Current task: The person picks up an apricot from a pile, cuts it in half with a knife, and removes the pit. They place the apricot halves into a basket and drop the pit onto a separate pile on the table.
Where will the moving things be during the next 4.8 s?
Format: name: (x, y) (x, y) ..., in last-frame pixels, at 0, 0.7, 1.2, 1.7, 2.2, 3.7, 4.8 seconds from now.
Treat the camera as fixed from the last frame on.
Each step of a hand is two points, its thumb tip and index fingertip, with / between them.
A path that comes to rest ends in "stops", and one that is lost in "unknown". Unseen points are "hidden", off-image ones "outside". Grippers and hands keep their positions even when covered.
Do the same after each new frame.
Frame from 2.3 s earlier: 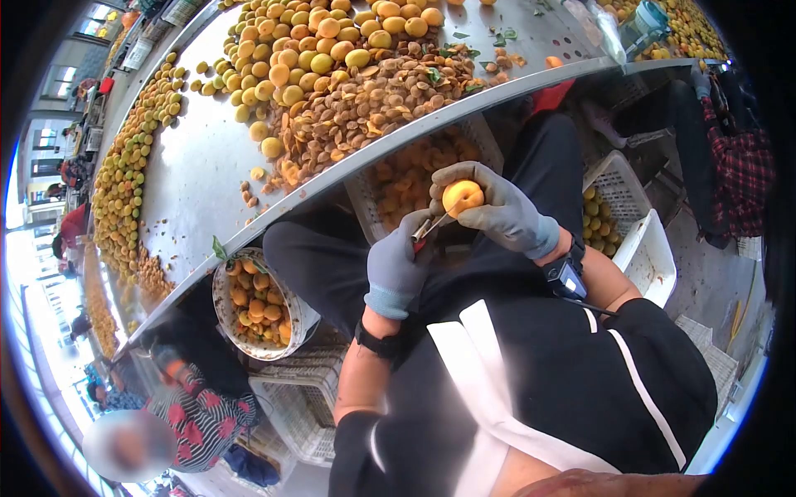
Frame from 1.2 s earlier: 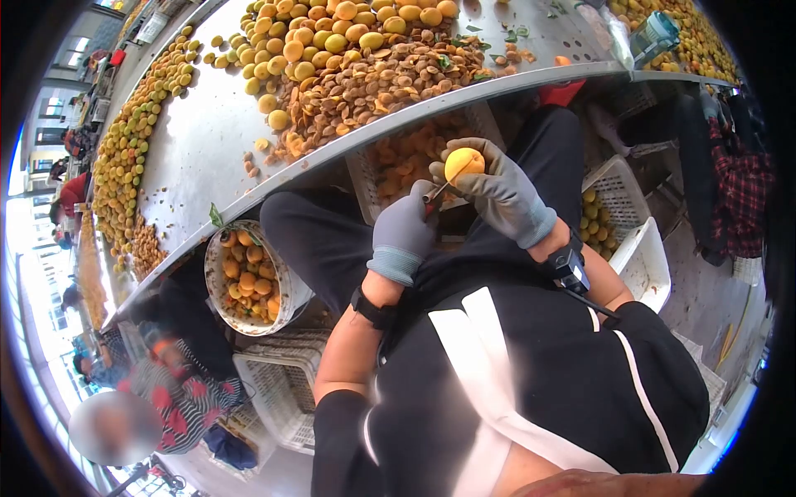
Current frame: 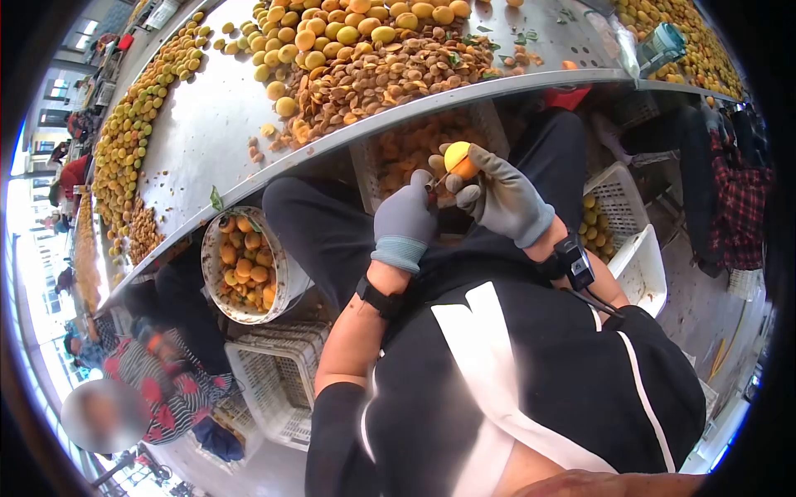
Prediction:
curved knife with red handle: (433, 188) (427, 179) (405, 169) (398, 168) (392, 169) (420, 174) (437, 207)
orange apricot: (461, 160) (456, 164) (462, 165) (448, 148) hidden hidden hidden
yellow-orange apricot: (514, 2) (514, 2) (514, 2) (514, 2) (514, 2) (473, 120) (478, 170)
left hand: (430, 199)/(425, 184) (425, 188)/(421, 175) (415, 179)/(411, 176) (410, 179)/(408, 177) (408, 172)/(405, 171) (429, 184)/(431, 150) (441, 214)/(440, 191)
right hand: (478, 148)/(450, 150) (476, 163)/(444, 150) (467, 157)/(446, 141) (450, 149)/(439, 141) (450, 113)/(436, 102) (474, 134)/(457, 103) (471, 193)/(455, 157)

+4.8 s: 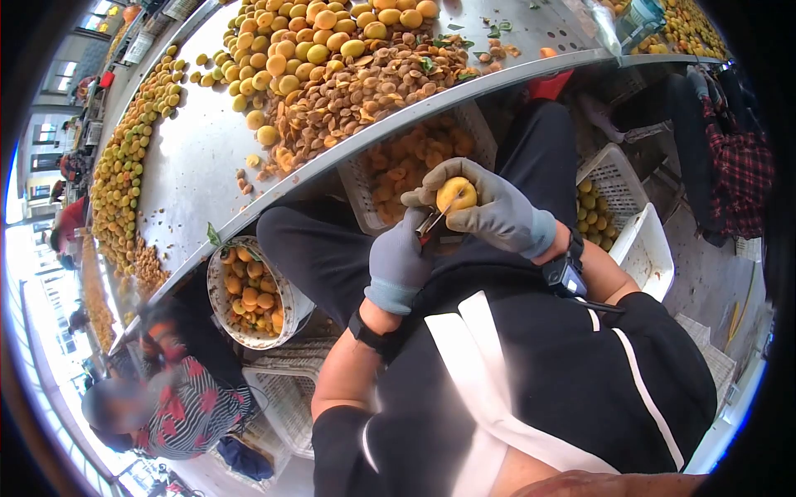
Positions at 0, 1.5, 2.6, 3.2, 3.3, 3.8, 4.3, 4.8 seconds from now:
curved knife with red handle: (425, 229) (432, 201) (436, 196) (435, 195) (436, 194) (435, 189) (430, 191) (420, 192)
yellow-orange apricot: (456, 196) (453, 196) (452, 196) (457, 206) (457, 206) (452, 192) (452, 182) (450, 180)
left hand: (430, 235)/(427, 212) (431, 213)/(425, 195) (429, 204)/(425, 189) (427, 204)/(424, 188) (430, 205)/(427, 189) (438, 199)/(433, 185) (426, 203)/(423, 189) (433, 201)/(430, 187)
right hand: (451, 221)/(433, 183) (459, 190)/(442, 169) (469, 177)/(441, 168) (461, 193)/(445, 166) (461, 193)/(444, 168) (453, 183)/(439, 164) (457, 167)/(444, 161) (468, 157)/(446, 166)

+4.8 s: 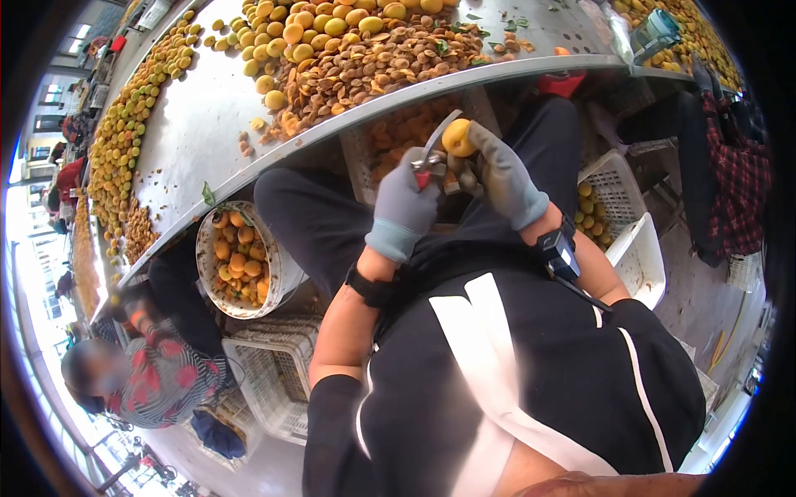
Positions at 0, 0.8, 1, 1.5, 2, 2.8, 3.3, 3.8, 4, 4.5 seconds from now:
curved knife with red handle: (424, 162) (369, 77) (365, 80) (365, 80) (365, 80) (365, 80) (365, 80) (365, 80) (365, 80) (355, 67)
yellow-orange apricot: (459, 138) (463, 134) (460, 128) (447, 155) (461, 148) (469, 122) (476, 145) (469, 136) (485, 120) (476, 130)
left hand: (436, 171)/(435, 158) (378, 85)/(346, 47) (386, 84)/(339, 43) (461, 181)/(434, 127) (490, 164)/(444, 132) (409, 108)/(383, 104) (360, 109)/(331, 88) (366, 110)/(342, 78) (365, 98)/(347, 82) (348, 95)/(341, 80)
right hand: (476, 128)/(453, 137) (472, 112)/(450, 122) (466, 107)/(451, 121) (443, 117)/(421, 126) (448, 128)/(428, 116) (478, 92)/(448, 108) (471, 132)/(456, 128) (459, 142)/(455, 127) (474, 125)/(472, 114) (462, 128)/(456, 119)

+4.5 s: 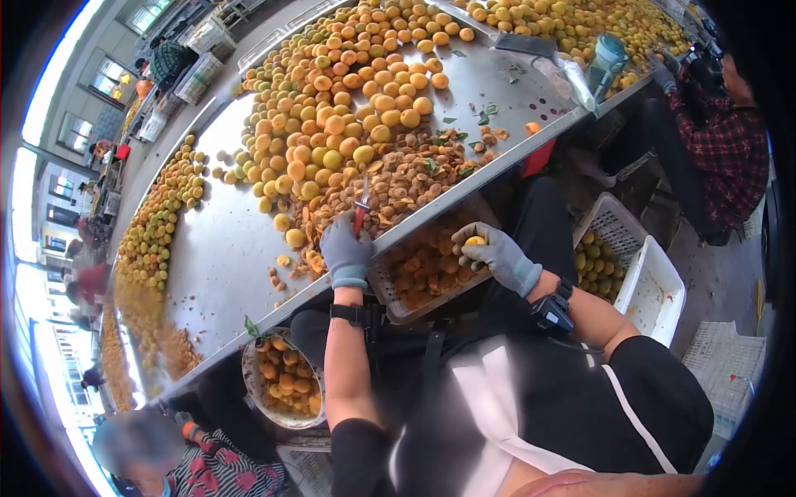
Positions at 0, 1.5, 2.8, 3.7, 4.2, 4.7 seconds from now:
curved knife with red handle: (362, 209) (386, 266) (399, 294) (412, 283) (417, 280) (432, 283)
yellow-orange apricot: (475, 246) (461, 298) (464, 308) (464, 308) (467, 307) (472, 309)
left hand: (361, 232)/(352, 218) (390, 246)/(391, 232) (403, 271)/(404, 254) (431, 265)/(433, 252) (433, 257)/(438, 247) (451, 264)/(450, 250)
right hand: (463, 249)/(457, 240) (454, 311)/(447, 300) (452, 323)/(445, 312) (451, 323)/(444, 311) (456, 322)/(447, 302) (469, 318)/(452, 310)

